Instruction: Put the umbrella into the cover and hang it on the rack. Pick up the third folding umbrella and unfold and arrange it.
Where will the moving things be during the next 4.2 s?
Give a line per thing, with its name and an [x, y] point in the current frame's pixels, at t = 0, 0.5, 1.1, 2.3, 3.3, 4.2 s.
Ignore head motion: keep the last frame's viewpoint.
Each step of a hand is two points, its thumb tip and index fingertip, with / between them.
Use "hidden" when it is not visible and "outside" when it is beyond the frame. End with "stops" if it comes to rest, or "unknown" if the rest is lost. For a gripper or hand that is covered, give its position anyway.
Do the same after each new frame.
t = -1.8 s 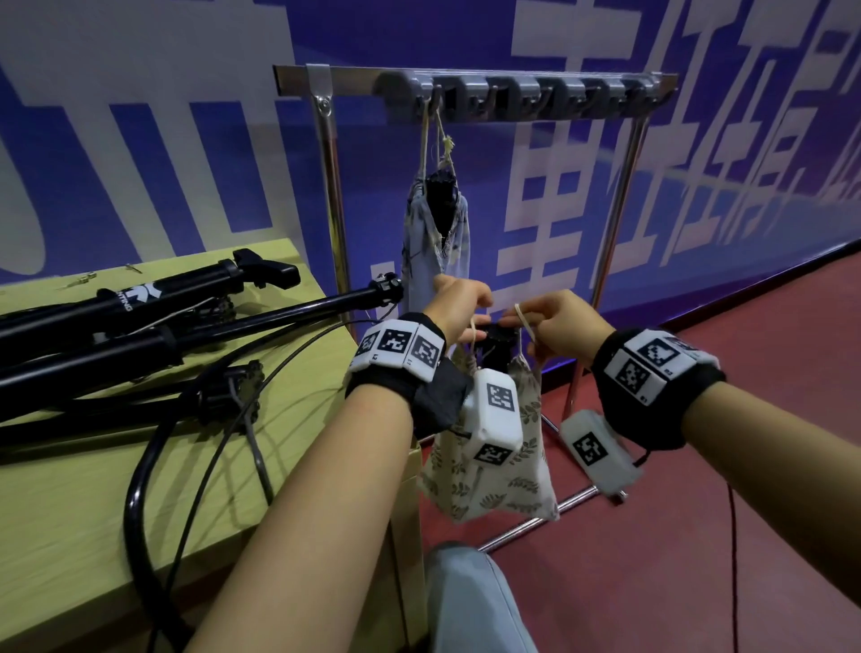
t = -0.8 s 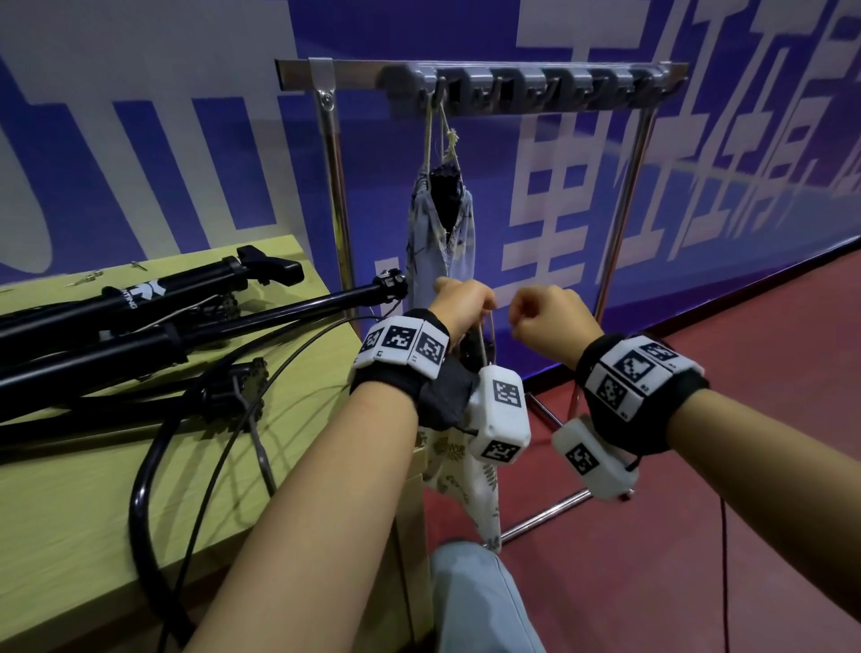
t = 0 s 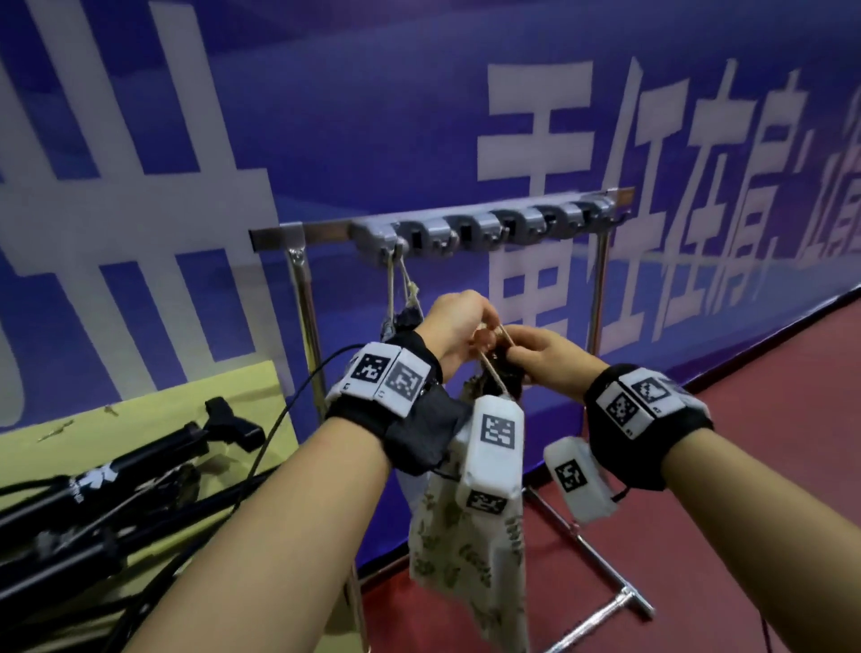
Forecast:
white leaf-print drawstring bag: [464, 532] [499, 383] [461, 406] [403, 425] stops
black hand pump with white logo: [47, 502] [47, 502] [47, 502] [47, 502] [47, 502] [54, 454]
left hand: [491, 324]/[493, 314] [468, 256]/[472, 234] [444, 235]/[460, 233] [311, 259]/[328, 252] outside outside/[13, 421]
right hand: [505, 357]/[480, 353] [478, 255]/[479, 272] [453, 264]/[457, 282] [438, 300]/[415, 292] [195, 417]/[199, 419] [222, 387]/[202, 396]

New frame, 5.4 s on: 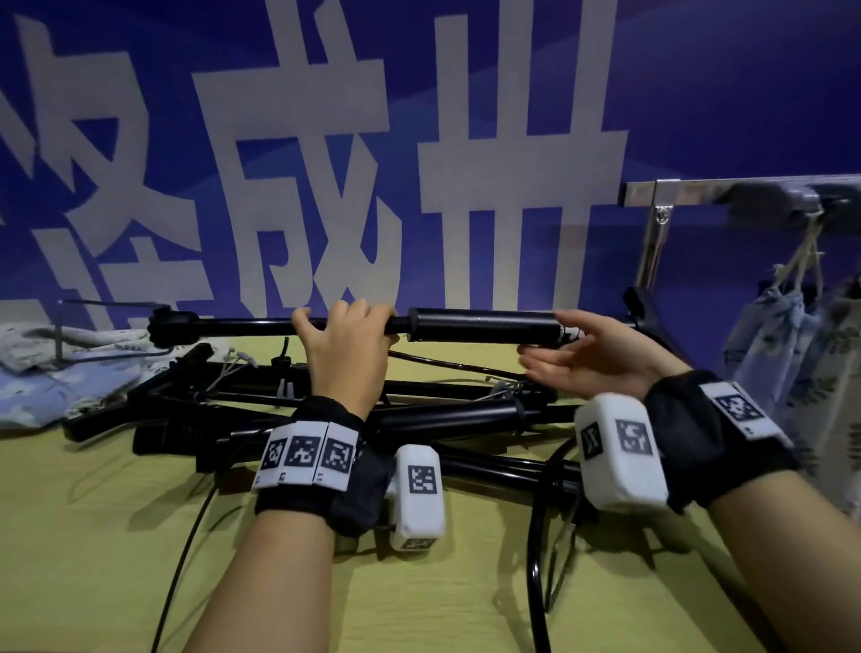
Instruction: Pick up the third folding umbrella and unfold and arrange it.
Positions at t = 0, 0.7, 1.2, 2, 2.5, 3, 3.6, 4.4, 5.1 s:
black hand pump with white logo: [491, 327] [585, 329] [574, 334] [568, 330] [552, 324] [550, 328] [537, 331] [532, 339] [501, 329]
left hand: [391, 321]/[393, 310] [270, 326]/[236, 347] [255, 313]/[260, 309] [266, 300]/[276, 311] [291, 303]/[296, 313] [315, 315]/[321, 324] [357, 313]/[368, 322] [400, 317]/[414, 325] [400, 311]/[383, 304]
right hand: [542, 317]/[535, 335] [581, 307]/[579, 313] [584, 314]/[589, 321] [578, 309]/[579, 317] [564, 300]/[562, 309] [558, 307]/[563, 316] [539, 309]/[542, 318] [524, 320]/[527, 328] [541, 307]/[533, 320]

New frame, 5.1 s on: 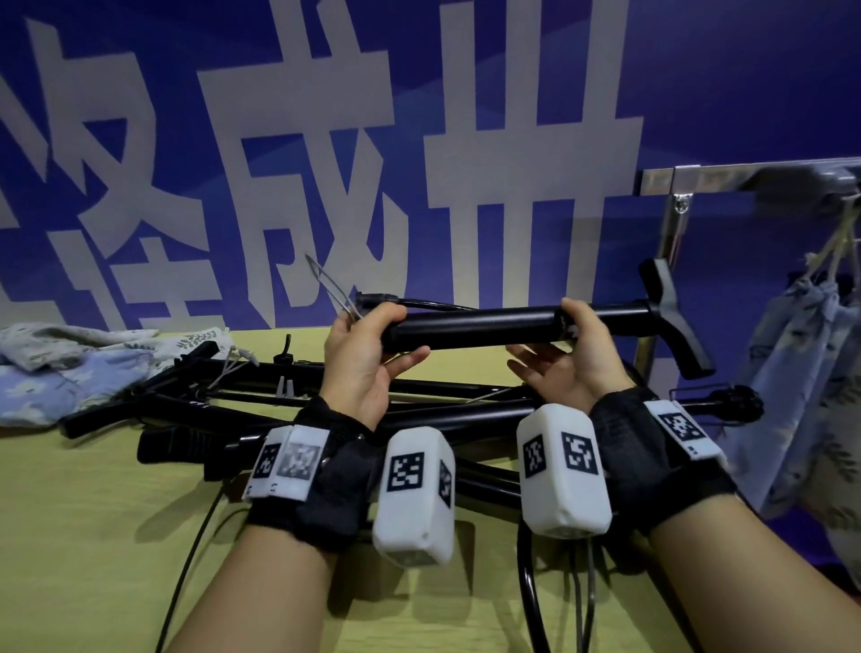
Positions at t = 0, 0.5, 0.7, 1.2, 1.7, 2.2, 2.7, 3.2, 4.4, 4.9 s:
black hand pump with white logo: [511, 326] [473, 317] [465, 316] [378, 306] [363, 319] [346, 322] [342, 334] [345, 337] [346, 308] [337, 304]
left hand: [403, 306]/[386, 299] [338, 294]/[336, 298] [321, 291]/[321, 295] [342, 295]/[345, 298] [325, 291]/[324, 299] [314, 305]/[322, 320] [317, 309]/[320, 329] [319, 314]/[325, 341] [331, 290]/[337, 287] [346, 286]/[347, 289]
right hand: [551, 301]/[543, 314] [629, 281]/[622, 290] [609, 286]/[608, 292] [517, 317]/[527, 275] [523, 337]/[528, 286] [521, 319]/[505, 322] [521, 319]/[522, 268] [525, 320]/[536, 266] [528, 322]/[518, 300] [527, 333]/[519, 353]

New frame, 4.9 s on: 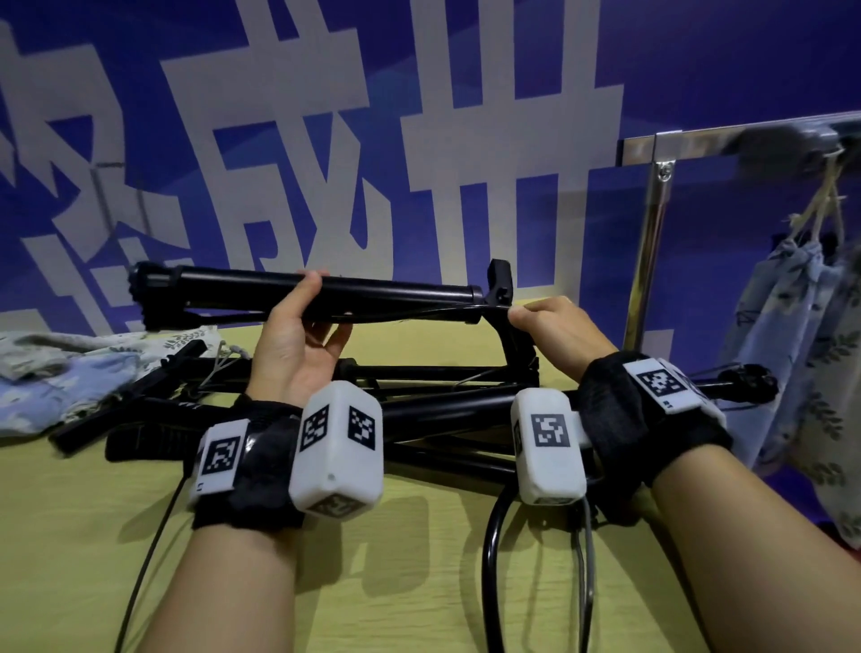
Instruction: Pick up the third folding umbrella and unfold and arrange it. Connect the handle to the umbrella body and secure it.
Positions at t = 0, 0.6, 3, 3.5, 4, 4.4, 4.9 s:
black hand pump with white logo: [323, 295] [332, 325] [341, 367] stops
left hand: [324, 274]/[326, 277] [346, 300]/[341, 306] unknown
right hand: [512, 311]/[506, 332] [520, 304]/[515, 303] unknown

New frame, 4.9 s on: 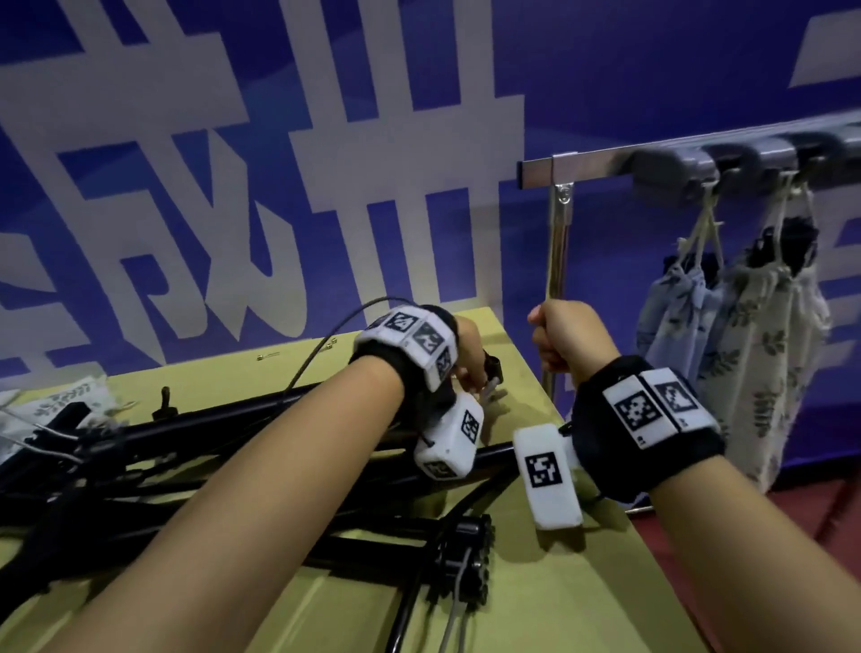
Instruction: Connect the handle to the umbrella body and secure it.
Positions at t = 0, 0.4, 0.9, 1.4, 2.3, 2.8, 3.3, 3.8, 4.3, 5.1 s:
small metal inflation needle: hidden hidden hidden [493, 364] [499, 363] [501, 363] [507, 357] [512, 352] [517, 347] [489, 317]
left hand: [486, 387]/[476, 391] [478, 364]/[483, 369] [497, 371]/[482, 376] [486, 376]/[479, 380] [493, 376]/[476, 381] [490, 365]/[489, 374] [484, 370]/[481, 380] [495, 361]/[490, 372] [483, 352]/[488, 350] [480, 336]/[463, 320]
right hand: [538, 322]/[530, 327] [500, 348]/[495, 363] [495, 349]/[500, 359] [492, 345]/[496, 356] [480, 365]/[484, 375] [498, 355]/[515, 371] [492, 366]/[499, 382] [500, 352]/[503, 366] [534, 329]/[524, 335] [509, 299]/[495, 305]

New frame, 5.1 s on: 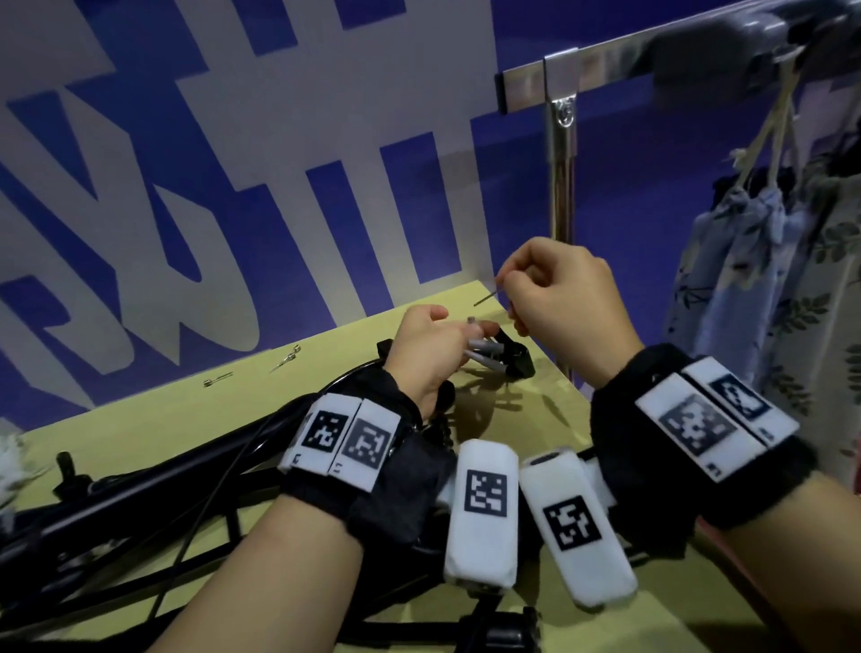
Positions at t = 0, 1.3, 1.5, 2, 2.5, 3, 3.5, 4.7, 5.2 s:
small metal inflation needle: [486, 298] [478, 309] [472, 313] [473, 314] hidden hidden hidden [457, 276] [464, 282]
left hand: [475, 323]/[450, 304] [473, 321]/[438, 288] [471, 324]/[440, 293] [468, 322]/[445, 303] [446, 303]/[452, 313] [445, 307]/[453, 316] [469, 303]/[480, 304] [463, 279]/[463, 279] [460, 288]/[464, 285]
right hand: [510, 269]/[493, 280] [485, 295]/[483, 299] [479, 300]/[479, 303] [473, 303]/[477, 307] [458, 290]/[447, 303] [460, 292]/[450, 300] [455, 277]/[460, 275] [466, 275]/[466, 280] [469, 275]/[472, 272]

